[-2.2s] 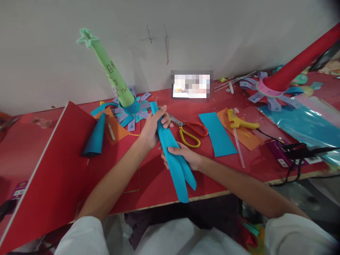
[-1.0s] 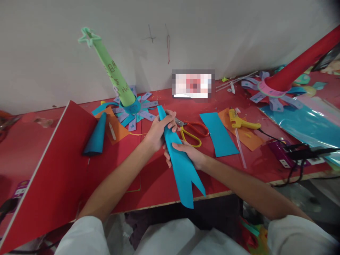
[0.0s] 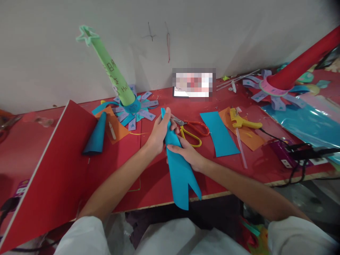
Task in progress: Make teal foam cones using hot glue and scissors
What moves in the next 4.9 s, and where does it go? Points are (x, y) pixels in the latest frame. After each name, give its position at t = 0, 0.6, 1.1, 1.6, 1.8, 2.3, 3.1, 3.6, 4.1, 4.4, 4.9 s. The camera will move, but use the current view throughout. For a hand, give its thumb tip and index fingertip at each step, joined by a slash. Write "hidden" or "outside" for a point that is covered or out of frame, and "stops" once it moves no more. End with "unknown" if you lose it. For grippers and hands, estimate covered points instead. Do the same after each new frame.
rolled teal foam sheet: (177, 160) (181, 153) (181, 156) (181, 158) (181, 158) (181, 157) (180, 158) (179, 159) stops
left hand: (172, 105)/(173, 119) (176, 111)/(172, 119) (175, 113)/(167, 125) (175, 112)/(172, 123) (179, 113)/(172, 121) (176, 110)/(175, 118) (176, 107)/(168, 122) (176, 108)/(167, 123) (170, 102)/(165, 121) (171, 103)/(166, 122) (181, 110)/(171, 124)
right hand: (165, 145)/(165, 139) (171, 137)/(173, 133) (171, 137)/(172, 128) (172, 137)/(172, 126) (172, 138)/(173, 129) (174, 139)/(168, 136) (168, 144)/(165, 133) (169, 144)/(165, 135) (179, 144)/(166, 150) (177, 147)/(164, 148) (176, 144)/(167, 148)

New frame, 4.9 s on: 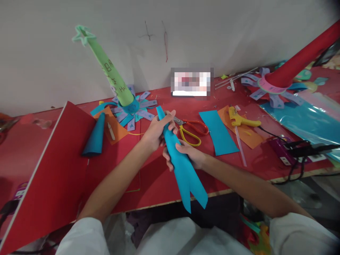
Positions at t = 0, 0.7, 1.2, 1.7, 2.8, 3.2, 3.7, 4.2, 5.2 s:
rolled teal foam sheet: (178, 160) (180, 161) (169, 143) (140, 117) (172, 153) (173, 155) (168, 151) (170, 152) (178, 150)
left hand: (179, 109)/(169, 124) (180, 111)/(169, 125) (148, 90)/(144, 109) (99, 91)/(105, 102) (171, 102)/(163, 120) (176, 107)/(167, 119) (162, 97)/(157, 112) (168, 104)/(163, 116) (179, 115)/(180, 112)
right hand: (175, 144)/(166, 148) (171, 140)/(167, 142) (178, 131)/(163, 144) (182, 126)/(179, 132) (168, 148)/(162, 143) (166, 149)/(163, 139) (168, 149)/(160, 139) (165, 151)/(163, 138) (171, 138)/(172, 133)

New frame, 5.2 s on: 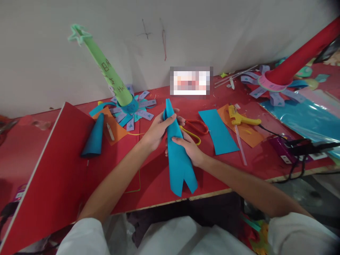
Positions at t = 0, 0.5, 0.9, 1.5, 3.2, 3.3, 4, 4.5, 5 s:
rolled teal foam sheet: (177, 150) (177, 147) (162, 144) (168, 164) (166, 164) (166, 164) stops
yellow hot glue gun: (239, 118) (239, 118) (239, 118) (239, 118) (237, 104) (234, 103) (213, 111) (194, 119) (188, 128)
left hand: (178, 115)/(179, 112) (176, 112)/(182, 112) (163, 108)/(170, 108) (181, 127)/(182, 135) (176, 130)/(178, 132) (176, 130)/(178, 132) (177, 130)/(179, 132) (174, 129)/(177, 133) (175, 130)/(177, 136)
right hand: (170, 138)/(171, 133) (174, 132)/(170, 129) (182, 125)/(181, 134) (176, 123)/(178, 125) (237, 113)/(238, 105) (234, 110)/(235, 102) unknown

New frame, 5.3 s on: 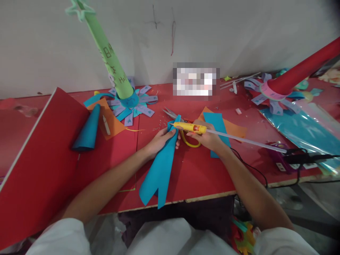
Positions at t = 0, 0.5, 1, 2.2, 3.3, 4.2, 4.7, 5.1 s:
yellow hot glue gun: (192, 128) (194, 127) (198, 127) (199, 127) (203, 124) (225, 123) (227, 124) (229, 126)
right hand: (186, 133)/(193, 133) (188, 132)/(197, 133) (191, 131)/(202, 133) (192, 133)/(201, 134) (195, 129)/(198, 130) (227, 129)/(230, 124) (207, 107)/(202, 110) (187, 109)/(183, 113)

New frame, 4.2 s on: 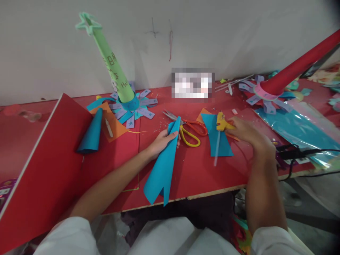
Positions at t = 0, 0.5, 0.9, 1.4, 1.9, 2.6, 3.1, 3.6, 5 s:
left hand: (179, 131)/(179, 137) (178, 130)/(179, 135) (178, 130)/(178, 136) (179, 130)/(179, 136) (180, 131)/(180, 136) (182, 133)/(183, 135) (183, 133)/(182, 136) (184, 134)/(182, 133) (183, 142)/(183, 129)
right hand: (225, 129)/(227, 124) (205, 108)/(201, 111) (186, 111)/(182, 114) (181, 117)/(179, 117) (180, 117)/(181, 118) (182, 118)/(187, 120) (181, 118)/(187, 120) (182, 117)/(188, 119) (185, 115)/(190, 117)

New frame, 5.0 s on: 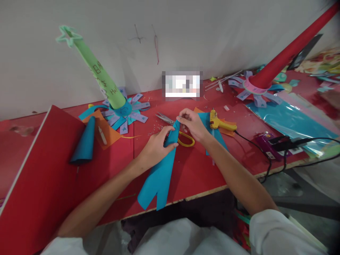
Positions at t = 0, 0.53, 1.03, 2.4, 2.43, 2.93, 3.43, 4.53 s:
rolled teal foam sheet: (163, 165) (160, 155) (160, 154) (164, 154) (165, 155) (173, 158) (175, 159) (176, 161)
left hand: (177, 144)/(175, 130) (170, 136)/(167, 123) (171, 135)/(168, 122) (167, 129)/(171, 122) (167, 128)/(171, 122) (166, 130)/(171, 125) (160, 123)/(163, 119) (170, 129)/(172, 125)
right hand: (175, 117)/(182, 118) (172, 120)/(176, 122) (174, 118)/(176, 115) (171, 122)/(166, 121) (171, 122)/(166, 121) (171, 123)/(165, 121) (168, 126)/(162, 123) (167, 127)/(162, 130)

